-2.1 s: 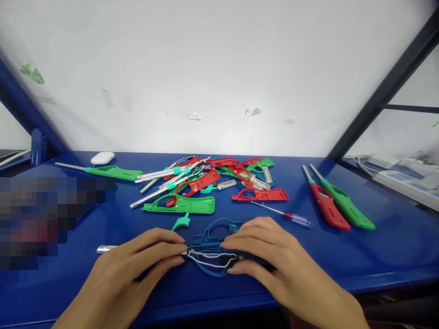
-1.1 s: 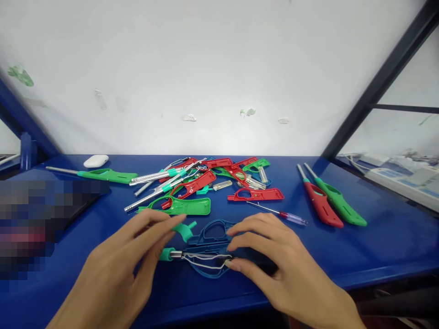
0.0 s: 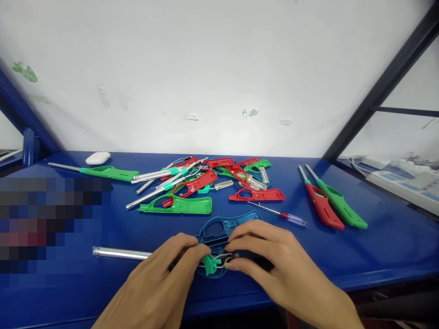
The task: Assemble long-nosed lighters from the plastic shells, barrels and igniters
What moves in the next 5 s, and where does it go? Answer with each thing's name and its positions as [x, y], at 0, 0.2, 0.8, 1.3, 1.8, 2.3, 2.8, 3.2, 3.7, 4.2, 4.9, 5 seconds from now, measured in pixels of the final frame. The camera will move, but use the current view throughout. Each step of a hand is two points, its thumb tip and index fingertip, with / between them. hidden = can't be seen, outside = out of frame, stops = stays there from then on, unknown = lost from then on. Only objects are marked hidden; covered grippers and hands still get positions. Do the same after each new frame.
small green plastic trigger: [210, 264] [212, 265] [212, 267] [211, 269] [211, 269] [210, 267] [214, 266] [221, 280] [210, 265] [208, 263] [212, 263] [211, 262]
metal barrel with green collar and wired igniter: [137, 255] [137, 256] [137, 255] [137, 254] [137, 255] [139, 252] [141, 249] [142, 247] [148, 236] [160, 219] stops
left hand: [174, 270]/[210, 253] [174, 269]/[209, 252] [174, 270]/[208, 255] [171, 274]/[208, 257] [172, 274]/[209, 257] [172, 272]/[208, 254] [175, 270]/[211, 252] [186, 264]/[219, 263] [178, 258]/[211, 251] [172, 256]/[209, 247] [184, 255]/[207, 249] [183, 256]/[205, 252]
right hand: [227, 258]/[223, 257] [229, 253]/[223, 260] [233, 258]/[224, 264] [235, 255]/[225, 261] [244, 252]/[224, 262] [252, 255]/[225, 267] [234, 246]/[221, 242] [233, 242]/[223, 236] [235, 252]/[223, 244] [237, 259]/[225, 247] [234, 272]/[215, 259] [234, 270]/[216, 258]

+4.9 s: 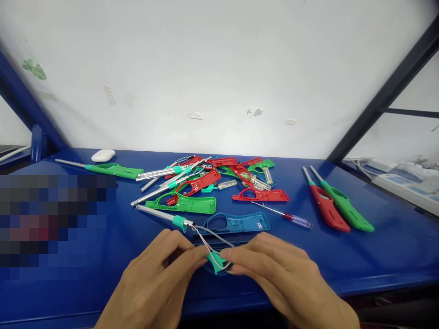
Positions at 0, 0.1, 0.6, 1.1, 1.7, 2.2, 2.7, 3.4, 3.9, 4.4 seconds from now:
small green plastic trigger: [217, 261] [216, 261] [214, 259] [214, 258] [212, 251] [208, 249] [209, 256] [216, 261] stops
left hand: [189, 252]/[211, 248] [187, 254]/[210, 250] [194, 257]/[210, 252] [196, 258]/[209, 255] [194, 256]/[207, 248] [195, 249]/[205, 247] [197, 249]/[207, 249] [199, 252]/[212, 254] [197, 253]/[210, 247] [196, 261]/[210, 248]
right hand: [238, 271]/[221, 258] [239, 269]/[221, 256] [236, 262]/[230, 254] [243, 254]/[240, 250] [245, 248]/[244, 253] [248, 241]/[248, 248] [253, 237]/[253, 242] [244, 268]/[241, 270] [236, 270]/[236, 266] [233, 269]/[231, 262]

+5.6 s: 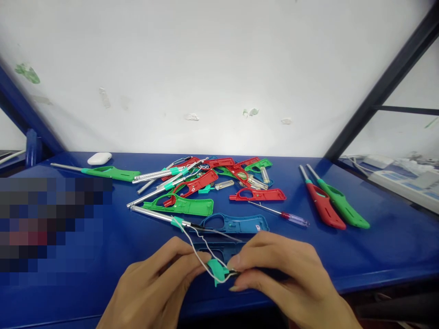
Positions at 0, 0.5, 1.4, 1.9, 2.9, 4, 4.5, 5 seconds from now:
small green plastic trigger: [218, 271] [216, 275] [216, 259] [220, 252] [219, 254] [222, 256] [230, 255] [232, 253]
blue lighter shell half: [228, 255] [228, 255] [228, 255] [228, 260] [228, 259] [232, 259] [236, 259] [238, 257]
left hand: [189, 266]/[212, 258] [188, 267]/[210, 268] [190, 261]/[207, 253] [195, 256]/[212, 245] [198, 260]/[216, 247] [197, 257]/[215, 259] [207, 252]/[213, 261] [203, 251]/[220, 252]
right hand: [234, 283]/[229, 271] [234, 286]/[220, 276] [229, 267]/[225, 262] [229, 258]/[229, 259] [230, 261]/[227, 265] [243, 266]/[232, 248] [243, 262]/[233, 248] [248, 262]/[238, 254]

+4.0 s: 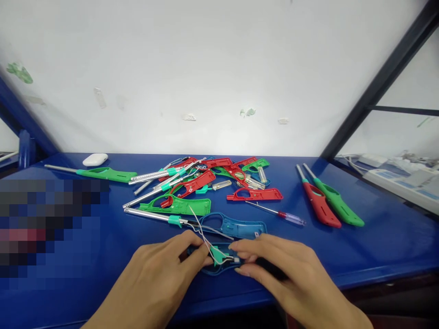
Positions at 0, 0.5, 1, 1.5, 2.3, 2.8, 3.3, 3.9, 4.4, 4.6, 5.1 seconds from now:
small green plastic trigger: [218, 256] [226, 255] [228, 253] [226, 257] [226, 257] [226, 257] [225, 254] [224, 251] hidden hidden hidden
metal barrel with green collar and wired igniter: [156, 217] [156, 217] [156, 217] [158, 218] [143, 238] [140, 239] [140, 249] [142, 256] [143, 255] [145, 253] [147, 250]
blue lighter shell half: [227, 227] [227, 227] [227, 227] [227, 227] [226, 222] [226, 221] [227, 219] [225, 217] stops
left hand: [193, 258]/[212, 259] [203, 253]/[211, 261] [199, 252]/[217, 253] [176, 227]/[189, 217] [178, 234]/[182, 233] [168, 238]/[185, 229] [179, 247]/[191, 234] [179, 251]/[194, 240] [176, 250]/[188, 253] [177, 253]/[193, 248] [170, 256]/[190, 244]
right hand: [240, 266]/[229, 248] [240, 262]/[230, 248] [245, 261]/[235, 254] [245, 260]/[240, 253] [208, 239]/[195, 242] [206, 241]/[196, 242] [204, 242]/[196, 237] [204, 243]/[195, 238] [206, 244]/[195, 247] [211, 241]/[194, 245] [215, 241]/[193, 247]

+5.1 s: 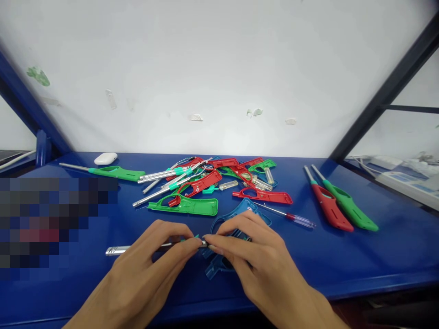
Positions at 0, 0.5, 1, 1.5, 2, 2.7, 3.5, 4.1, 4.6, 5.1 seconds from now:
metal barrel with green collar and wired igniter: [157, 248] [157, 247] [157, 250] [158, 251] [159, 251] [163, 259] [163, 281] stops
left hand: [179, 253]/[198, 243] [182, 251]/[200, 243] [170, 256]/[203, 245] [171, 262]/[199, 247] [171, 256]/[201, 246] [179, 265]/[205, 249] [189, 272]/[214, 262] unknown
right hand: [224, 241]/[202, 246] [224, 240]/[204, 246] [219, 241]/[206, 249] [215, 241]/[208, 249] [223, 240]/[216, 251] [249, 271]/[238, 241] [242, 275]/[236, 251] [242, 278]/[237, 253] [243, 284]/[238, 257] [243, 286]/[239, 256]

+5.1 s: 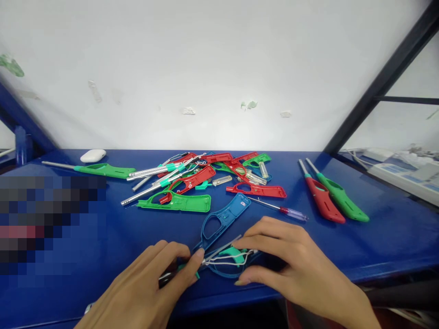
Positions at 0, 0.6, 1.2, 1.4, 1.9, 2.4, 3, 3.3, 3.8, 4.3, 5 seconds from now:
metal barrel with green collar and wired igniter: [154, 282] [155, 278] [154, 280] [154, 282] [153, 286] [154, 287] [148, 276] [149, 275] stops
left hand: [156, 278]/[203, 256] [166, 272]/[205, 253] [166, 272]/[207, 256] [164, 272]/[208, 256] [186, 272]/[208, 251] [185, 272]/[210, 254] [178, 265]/[204, 253] [179, 270]/[211, 255] [172, 268]/[214, 262] [201, 268]/[226, 263] [191, 276]/[225, 259]
right hand: [235, 282]/[230, 252] [235, 281]/[234, 237] [235, 282]/[234, 240] [234, 281]/[233, 240] [235, 278]/[235, 241] [234, 280]/[234, 242] [238, 274]/[233, 251] [240, 268]/[233, 264] [246, 267]/[233, 265] [251, 263]/[232, 262] [247, 271]/[233, 267]

